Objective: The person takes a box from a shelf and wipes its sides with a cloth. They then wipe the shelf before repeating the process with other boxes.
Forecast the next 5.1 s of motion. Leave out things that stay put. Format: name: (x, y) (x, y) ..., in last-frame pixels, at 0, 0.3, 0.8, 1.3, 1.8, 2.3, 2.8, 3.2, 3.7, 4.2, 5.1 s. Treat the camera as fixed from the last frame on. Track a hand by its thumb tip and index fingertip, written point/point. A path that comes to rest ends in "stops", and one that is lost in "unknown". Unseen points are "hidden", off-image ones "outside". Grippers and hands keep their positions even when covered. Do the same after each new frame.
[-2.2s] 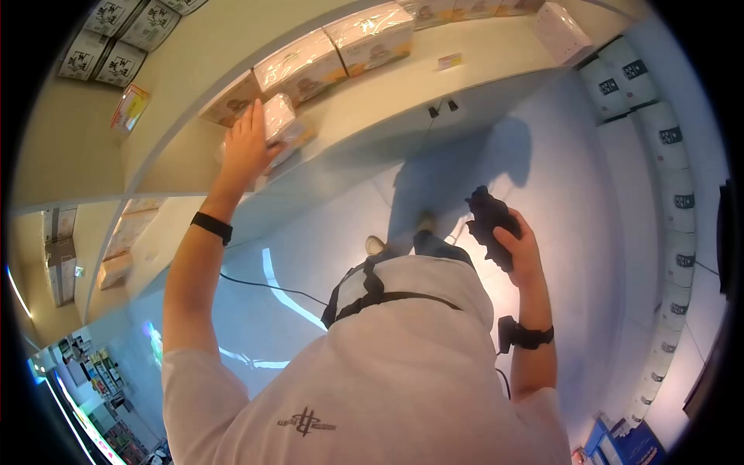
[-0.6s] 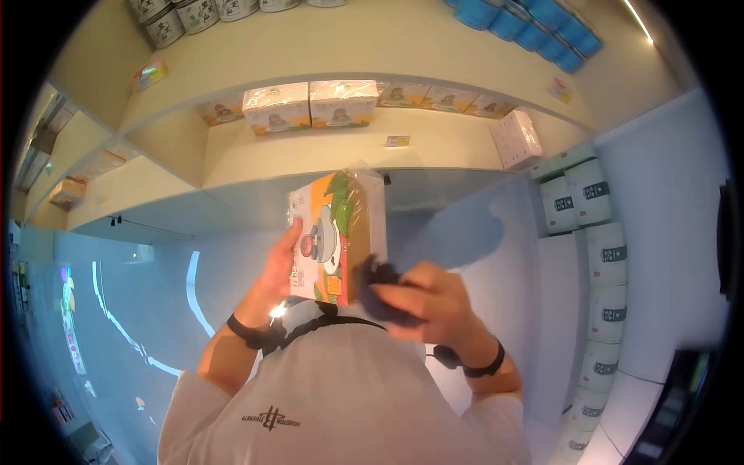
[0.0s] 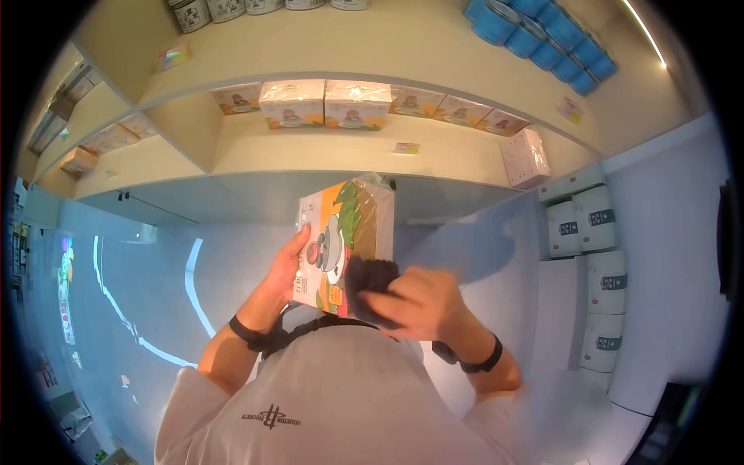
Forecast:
plastic-wrapped cartoon-printed box: (343, 244) (335, 249) (329, 249) (331, 259) (334, 259) (332, 257) (336, 240) (334, 232) (330, 239) (332, 231) (313, 216)
dark cleaning cloth: (371, 288) (368, 243) (367, 246) (371, 251) (369, 235) (382, 218) (415, 227) (353, 288) (355, 266) (352, 185) (330, 259)
left hand: (303, 224)/(338, 229) (300, 222)/(331, 229) (291, 220)/(322, 225) (294, 228)/(313, 239) (302, 224)/(329, 230) (300, 221)/(330, 226) (301, 218)/(320, 202) (292, 214)/(305, 198) (295, 223)/(298, 185) (302, 212)/(300, 175) (277, 196)/(274, 174)
right hand: (382, 309)/(370, 289) (374, 270)/(367, 249) (373, 274)/(370, 252) (378, 274)/(373, 257) (375, 248)/(374, 223) (384, 237)/(383, 212) (415, 226)/(421, 204) (377, 319)/(350, 292) (370, 290)/(360, 271) (348, 226)/(347, 201) (339, 291)/(323, 276)

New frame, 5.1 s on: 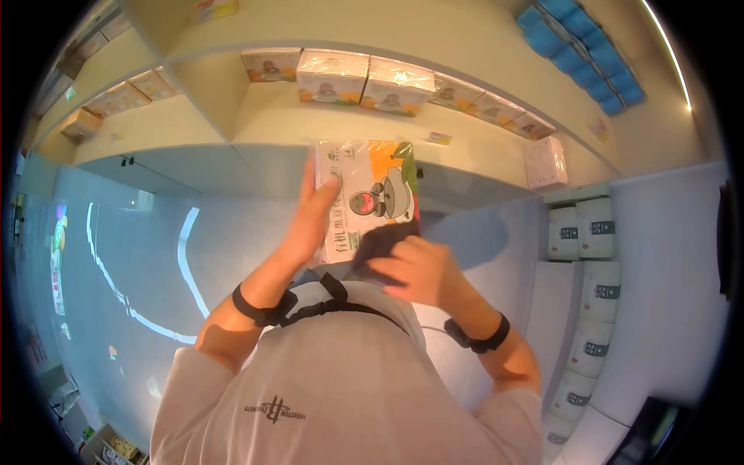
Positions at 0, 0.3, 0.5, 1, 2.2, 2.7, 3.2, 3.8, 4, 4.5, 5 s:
plastic-wrapped cartoon-printed box: (366, 201) (381, 229) (382, 222) (382, 202) (384, 250) (389, 286) (389, 257) (384, 175) (374, 178) (374, 200) (364, 210)
dark cleaning cloth: (381, 248) (391, 173) (406, 164) (418, 189) (467, 249) (447, 276) (459, 289) (404, 298) (459, 313) (410, 248) (402, 248)
left hand: (332, 176)/(322, 151) (363, 204)/(350, 161) (365, 215)/(345, 164) (351, 235)/(338, 171) (325, 239)/(342, 200) (342, 270)/(375, 250) (373, 281)/(344, 175) (344, 231)/(354, 178) (320, 201)/(340, 165) (341, 222)/(340, 179) (327, 228)/(328, 184)
right hand: (387, 281)/(374, 265) (386, 202)/(387, 179) (402, 183)/(409, 161) (415, 199)/(423, 177) (455, 215)/(435, 222) (425, 221)/(377, 228) (450, 235)/(401, 233) (412, 260)/(381, 239) (457, 309)/(432, 278) (419, 260)/(425, 232) (408, 266)/(406, 243)

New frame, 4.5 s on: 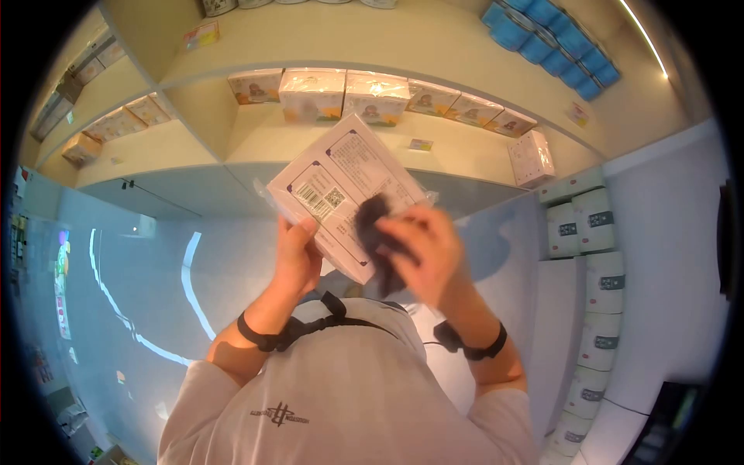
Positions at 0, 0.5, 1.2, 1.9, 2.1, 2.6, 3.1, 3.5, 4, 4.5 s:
plastic-wrapped cartoon-printed box: (345, 198) (337, 208) (336, 212) (351, 218) (349, 211) (363, 184) (374, 182) (368, 179) (373, 196) (376, 258)
dark cleaning cloth: (380, 238) (372, 238) (389, 198) (336, 202) (399, 186) (429, 209) (403, 236) (381, 258) (503, 248) (439, 276)
left hand: (313, 218)/(315, 183) (301, 224)/(304, 188) (315, 233)/(308, 193) (325, 242)/(317, 198) (315, 235)/(319, 196) (307, 185)/(348, 165) (315, 181)/(357, 163) (303, 179)/(346, 159) (306, 190)/(350, 177) (337, 223)/(370, 217)
right hand: (391, 250)/(392, 220) (380, 256)/(374, 232) (385, 203)/(390, 176) (353, 221)/(343, 199) (398, 190)/(400, 166) (428, 215)/(456, 183) (404, 239)/(421, 209) (383, 257)/(390, 236) (501, 228)/(515, 206) (441, 252)/(447, 232)

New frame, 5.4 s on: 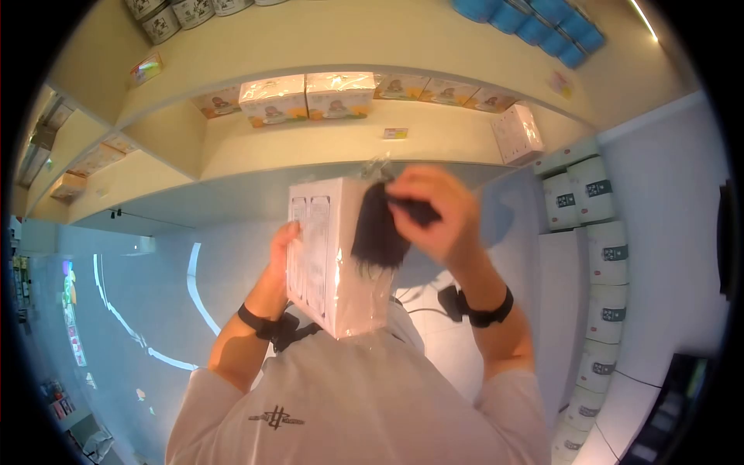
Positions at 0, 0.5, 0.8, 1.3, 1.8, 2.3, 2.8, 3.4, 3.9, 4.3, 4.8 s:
plastic-wrapped cartoon-printed box: (338, 253) (331, 206) (334, 195) (428, 196) (508, 169) (509, 170) (504, 179) (465, 144) (491, 144) (502, 138) (494, 131)
dark cleaning cloth: (382, 224) (343, 204) (421, 202) (517, 217) (549, 200) (550, 197) (541, 198) (532, 222) (528, 225) (510, 225) (412, 213)
left hand: (294, 219)/(330, 215) (289, 158)/(329, 161) (329, 148)/(368, 165) (471, 141)/(475, 164) (536, 177)/(552, 150) (541, 179)/(555, 160) (530, 182)/(543, 157) (490, 130)/(483, 113) (527, 112)/(514, 105) (515, 141)/(497, 122) (398, 219)/(395, 208)
right hand: (395, 204)/(397, 183) (366, 193)/(362, 171) (410, 199)/(443, 139) (499, 210)/(490, 164) (543, 189)/(539, 156) (546, 188)/(537, 163) (535, 193)/(530, 167) (529, 209)/(531, 192) (527, 210)/(529, 198) (516, 202)/(511, 199) (422, 208)/(402, 184)

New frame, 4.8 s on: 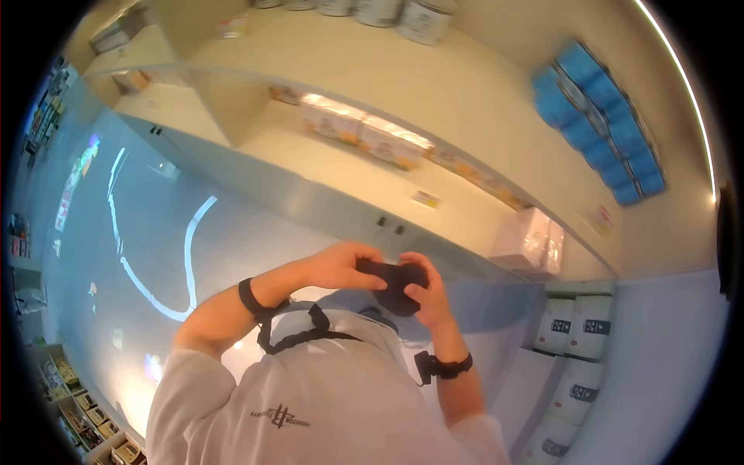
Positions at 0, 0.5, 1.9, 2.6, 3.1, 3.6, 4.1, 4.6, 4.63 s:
dark cleaning cloth: (395, 285) (224, 252) (298, 318) (284, 317) (264, 307) (267, 331) (351, 340) (378, 174) (379, 170)
plastic-wrapped cartoon-printed box: (285, 94) (285, 94) (297, 97) (277, 91) (241, 118) (258, 145) (297, 135) (293, 150) (293, 150)
left hand: (379, 284)/(383, 272) (209, 241)/(211, 237) (286, 93)/(293, 82) (270, 88)/(287, 67) (242, 112)/(253, 93) (260, 143)/(271, 121) (294, 131)/(311, 107) (288, 140)/(302, 125) (288, 140)/(303, 125)
right hand: (405, 286)/(401, 253) (235, 248)/(242, 233) (305, 324)/(313, 303) (291, 323)/(301, 300) (274, 315)/(283, 289) (272, 343)/(285, 314) (360, 346)/(370, 323) (393, 171)/(384, 163) (394, 168)/(384, 160)

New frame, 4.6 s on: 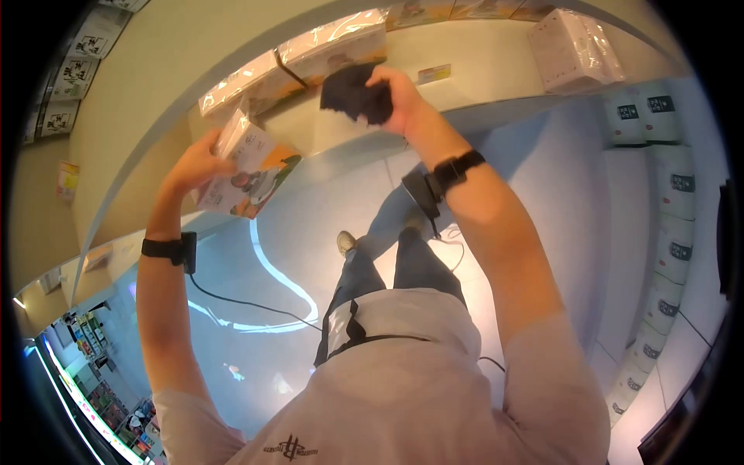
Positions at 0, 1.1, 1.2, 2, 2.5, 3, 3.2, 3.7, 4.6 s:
dark cleaning cloth: (356, 94) (385, 289) (373, 328) (437, 447) (440, 414) (379, 419) (367, 400) (366, 434) (363, 437)
plastic-wrapped cartoon-printed box: (248, 166) (233, 261) (256, 266) (406, 351) (392, 371) (354, 380) (334, 360) (328, 347) (325, 333)
left hand: (232, 165)/(232, 132) (198, 263)/(223, 235) (207, 262)/(233, 244) (344, 354)/(385, 334) (344, 374)/(392, 344) (300, 371)/(347, 341) (280, 355)/(327, 333) (272, 343)/(313, 324) (276, 329)/(316, 318)
right hand: (369, 77)/(350, 77) (399, 275)/(381, 251) (380, 315)/(375, 282) (438, 445)/(427, 456) (444, 408)/(439, 423) (384, 412)/(369, 427) (384, 394)/(353, 417) (379, 423)/(353, 448) (385, 432)/(355, 448)

